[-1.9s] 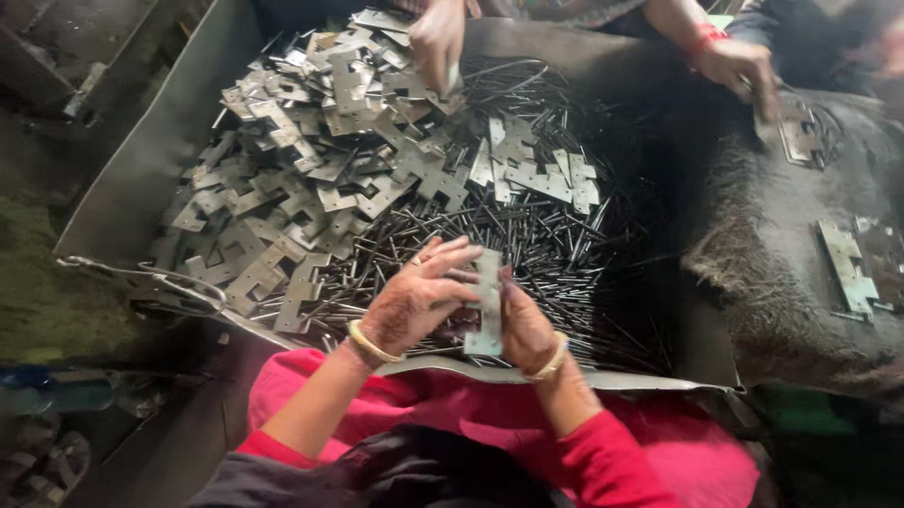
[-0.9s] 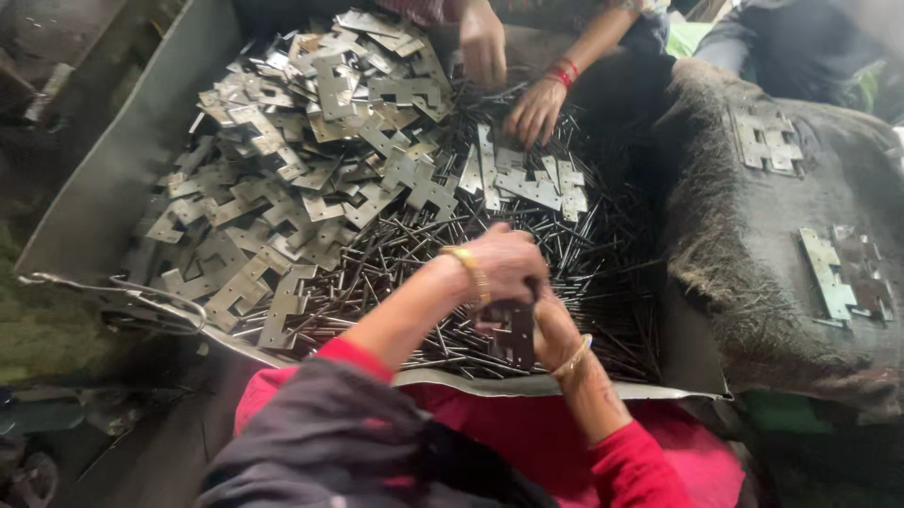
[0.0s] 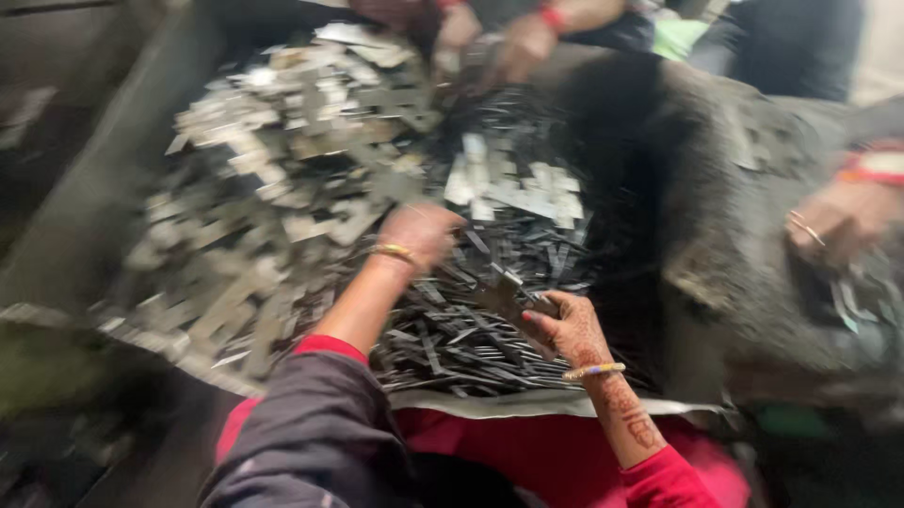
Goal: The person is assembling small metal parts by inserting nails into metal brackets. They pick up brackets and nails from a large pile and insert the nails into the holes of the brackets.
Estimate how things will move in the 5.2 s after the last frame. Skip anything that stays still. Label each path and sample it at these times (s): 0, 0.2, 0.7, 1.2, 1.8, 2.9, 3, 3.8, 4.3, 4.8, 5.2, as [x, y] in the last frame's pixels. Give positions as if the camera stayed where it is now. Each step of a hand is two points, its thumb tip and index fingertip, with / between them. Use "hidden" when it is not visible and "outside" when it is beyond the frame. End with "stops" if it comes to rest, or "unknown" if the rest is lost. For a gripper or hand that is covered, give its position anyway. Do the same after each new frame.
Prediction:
notched metal hinge bracket: [514, 299] [598, 285] [774, 275] [774, 275] [774, 275] [774, 275] [774, 275] hidden hidden hidden hidden
notched metal hinge bracket: [503, 294] [590, 269] [766, 247] [766, 247] [766, 247] [766, 247] [766, 247] hidden hidden hidden hidden
notched metal hinge bracket: hidden hidden [490, 315] [465, 230] [551, 333] [506, 319] [501, 328] [495, 332] [769, 238] [762, 248] [762, 248]
notched metal hinge bracket: hidden hidden [451, 176] [451, 176] [454, 180] [469, 307] [485, 319] [486, 335] [774, 235] [779, 248] [779, 248]
notched metal hinge bracket: hidden [401, 222] [401, 222] [401, 222] [401, 222] [401, 222] [401, 222] [401, 222] [387, 200] [496, 246] [508, 235]
left hand: [451, 243]/[448, 236] [397, 207]/[404, 194] [476, 308]/[477, 300] [337, 253]/[333, 246] [448, 188]/[444, 186] [491, 299]/[482, 283] [512, 304]/[505, 284] [477, 332]/[483, 313] [396, 212]/[394, 214] [440, 292]/[428, 275] [446, 221]/[438, 216]
right hand: [521, 314]/[523, 309] [612, 293]/[616, 287] [634, 275]/[638, 279] [464, 227]/[459, 226] [560, 302]/[549, 298] [539, 282]/[500, 280] [546, 279]/[498, 276] [507, 316]/[532, 282] [760, 248]/[807, 241] [480, 257]/[475, 252] [514, 247]/[513, 243]

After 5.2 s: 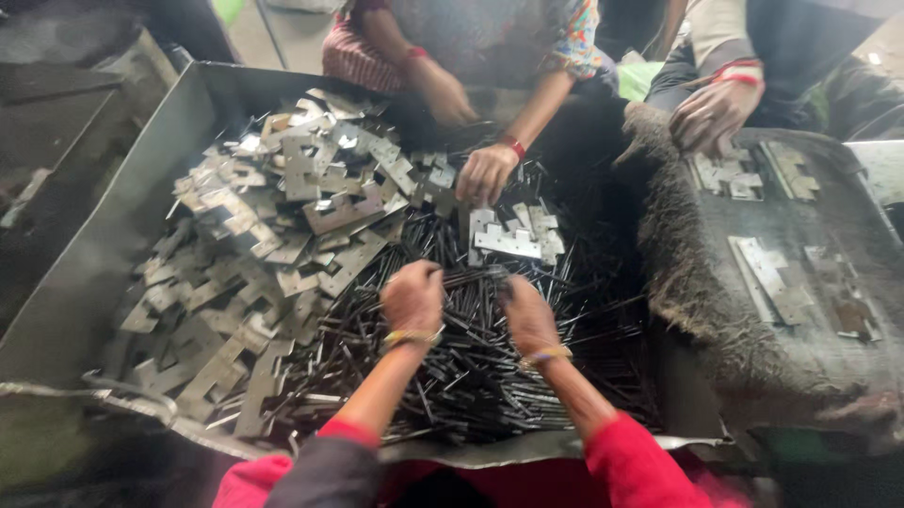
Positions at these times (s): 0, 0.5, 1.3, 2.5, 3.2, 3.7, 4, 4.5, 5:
notched metal hinge bracket: [497, 286] [579, 341] [516, 391] [763, 302] [763, 302] [763, 302] [763, 302] [763, 302] hidden
notched metal hinge bracket: hidden [521, 215] [504, 378] [780, 284] stops
notched metal hinge bracket: [415, 331] [410, 330] [410, 330] [410, 330] [434, 322] [357, 352] [346, 368] [541, 359] [512, 338]
notched metal hinge bracket: hidden hidden hidden [322, 268] [503, 338] [447, 275] [469, 271] [542, 377] [500, 354]
left hand: [437, 275]/[430, 270] [534, 263]/[530, 238] [517, 346]/[509, 305] [359, 273]/[350, 266] [437, 328]/[425, 313] [347, 333]/[347, 326] [334, 352]/[333, 341] [537, 338]/[532, 321] [491, 364]/[478, 340]
right hand: [506, 296]/[505, 292] [570, 325]/[565, 321] [538, 328]/[501, 329] [673, 292]/[687, 271] [495, 344]/[495, 327] [454, 286]/[462, 285] [465, 285]/[474, 284] [569, 344]/[532, 333] [512, 338]/[495, 325]

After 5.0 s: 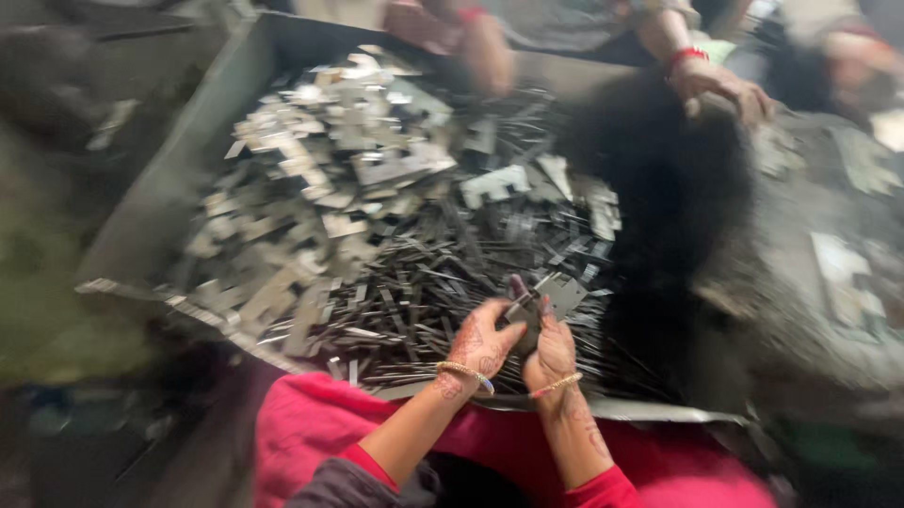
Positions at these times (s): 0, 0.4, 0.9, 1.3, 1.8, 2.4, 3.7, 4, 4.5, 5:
notched metal hinge bracket: [548, 301] [478, 322] [841, 256] [816, 275] [816, 275] [816, 275] hidden hidden hidden hidden
notched metal hinge bracket: [534, 313] [489, 324] [833, 261] [806, 281] [806, 281] [806, 281] hidden hidden hidden hidden
notched metal hinge bracket: hidden hidden [423, 202] [505, 317] [532, 257] [670, 302] [501, 323] [468, 330] [678, 253] [820, 292]
notched metal hinge bracket: [602, 209] [602, 209] [602, 209] [602, 209] [602, 209] [622, 221] [515, 299] [474, 325] [689, 244] [828, 287]
notched metal hinge bracket: hidden hidden hidden hidden hidden hidden hidden hidden [364, 234] [426, 241]
left hand: [525, 317]/[515, 295] [441, 273]/[443, 257] [423, 217]/[418, 201] [499, 294]/[496, 275] [463, 258]/[456, 253] [623, 216]/[637, 211] [494, 322]/[478, 304] [461, 334]/[465, 315] [372, 247]/[357, 235] [413, 251]/[406, 246]
right hand: [548, 300]/[533, 287] [506, 333]/[510, 317] [803, 274]/[858, 273] [522, 322]/[530, 281] [526, 274]/[541, 277] [676, 289]/[664, 284] [508, 301]/[498, 292] [482, 340]/[483, 318] [680, 280]/[692, 273] [592, 313]/[592, 303]

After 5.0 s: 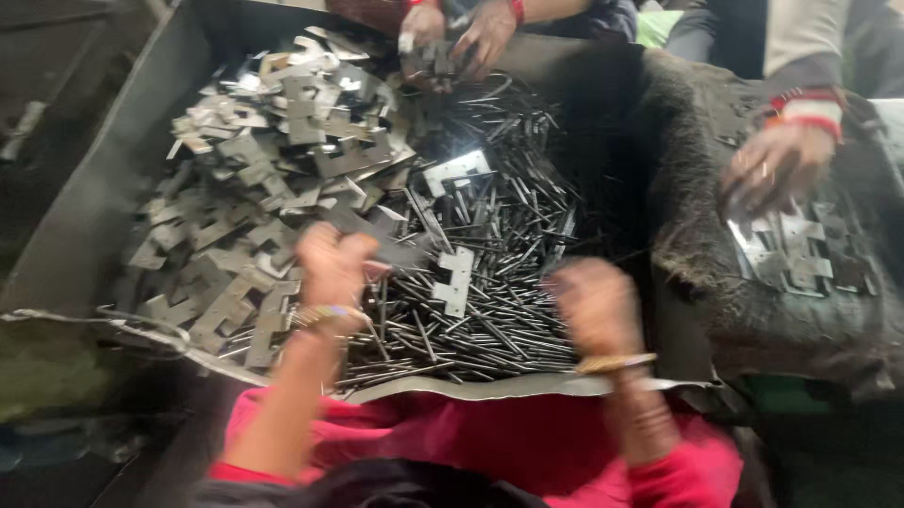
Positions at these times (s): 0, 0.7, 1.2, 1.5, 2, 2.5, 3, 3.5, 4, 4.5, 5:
notched metal hinge bracket: [455, 281] [455, 281] [482, 263] [431, 304] [498, 312] [438, 330] [655, 235] [758, 237] hidden hidden hidden
notched metal hinge bracket: [374, 240] [512, 233] [676, 205] [539, 321] [504, 325] [444, 332] [660, 248] [755, 243] hidden hidden hidden
notched metal hinge bracket: hidden hidden hidden hidden hidden hidden [246, 250] [446, 301] [402, 242] [407, 236] [449, 219]
notched metal hinge bracket: hidden hidden hidden hidden hidden hidden hidden hidden hidden [281, 230] [390, 312]
left hand: [364, 250]/[355, 246] [413, 292]/[403, 282] [461, 265]/[461, 260] [411, 313]/[418, 299] [469, 316]/[463, 297] [427, 333]/[431, 318] [246, 248]/[231, 264] [414, 293]/[419, 297] [267, 309]/[268, 298] [299, 240]/[293, 238] [408, 349]/[399, 336]
right hand: [552, 293]/[551, 282] [500, 230]/[500, 228] [630, 210]/[630, 210] [555, 285]/[545, 284] [524, 283]/[496, 281] [467, 322]/[471, 291] [664, 266]/[682, 265] [569, 279]/[571, 280] [396, 237]/[395, 239] [402, 233]/[403, 234] [428, 214]/[436, 212]

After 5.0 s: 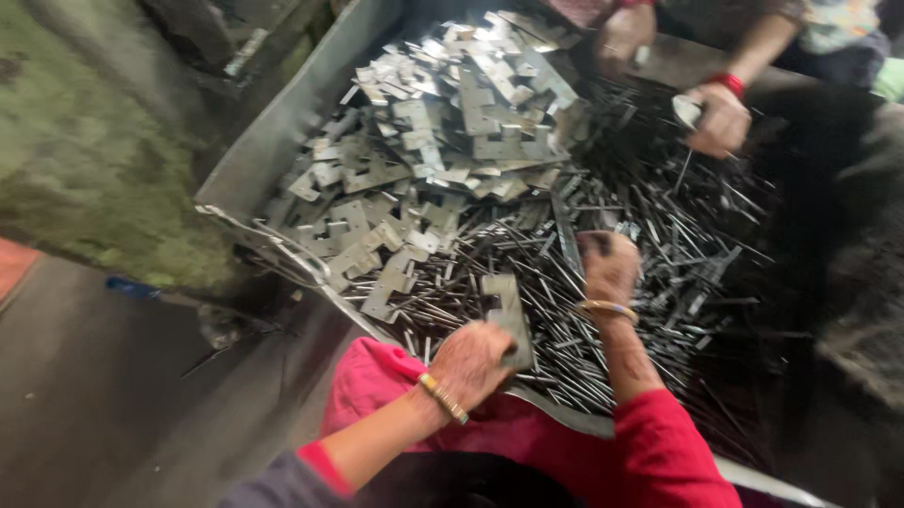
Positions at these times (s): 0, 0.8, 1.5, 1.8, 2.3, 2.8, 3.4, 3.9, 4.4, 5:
U-shaped metal tongs: [282, 243] [282, 243] [282, 243] [282, 243] [282, 243] [282, 243] [299, 249] [560, 367] [710, 385] [759, 317]
notched metal hinge bracket: [596, 247] [616, 282] [691, 395] [694, 387] [589, 326] hidden hidden hidden hidden hidden
notched metal hinge bracket: [506, 319] [517, 343] [530, 328] [513, 316] hidden hidden hidden hidden [676, 388] [676, 388]
left hand: [512, 363]/[508, 347] [506, 360]/[501, 353] [543, 349]/[506, 296] [513, 328]/[494, 305] [379, 272]/[320, 260] [319, 274]/[285, 260] [275, 241]/[276, 251] [525, 418]/[532, 410] [620, 449]/[647, 364] [745, 319]/[747, 307]
right hand: [577, 235]/[584, 234] [635, 258]/[627, 249] [705, 372]/[704, 363] [704, 364]/[691, 356] [583, 306]/[578, 300] [517, 321]/[527, 298] [586, 385]/[590, 378] [620, 383]/[557, 371] [671, 398]/[650, 371] [868, 473]/[872, 470]

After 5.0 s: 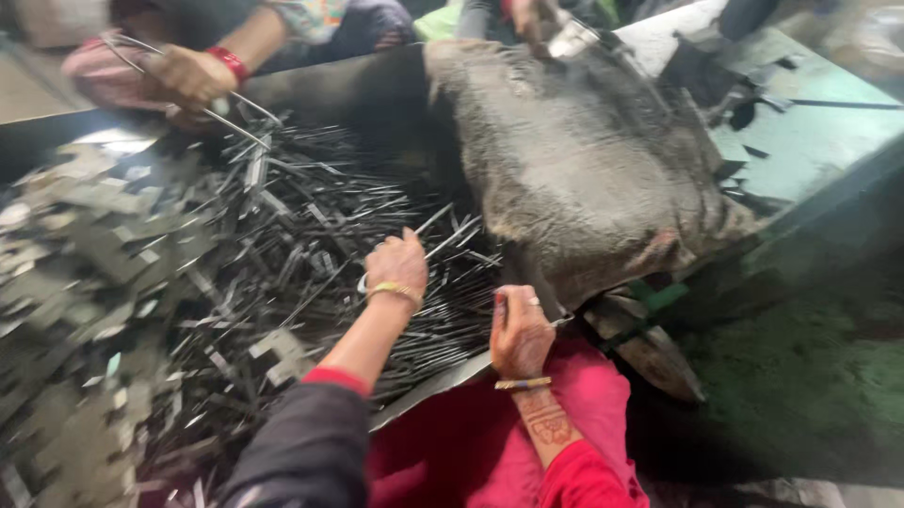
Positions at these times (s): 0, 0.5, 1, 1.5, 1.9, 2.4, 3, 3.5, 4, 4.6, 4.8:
U-shaped metal tongs: [417, 243] [363, 299] [318, 311] [315, 346] [296, 292] [400, 260] [318, 308] [388, 279] [220, 334] [407, 243] [359, 310]
left hand: [408, 252]/[404, 242] [342, 306]/[357, 278] [286, 317]/[292, 306] [280, 346]/[312, 317] [252, 307]/[274, 276] [385, 261]/[387, 240] [281, 322]/[302, 287] [363, 276]/[387, 256] [177, 341]/[210, 301] [403, 247]/[400, 231] [339, 317]/[353, 285]

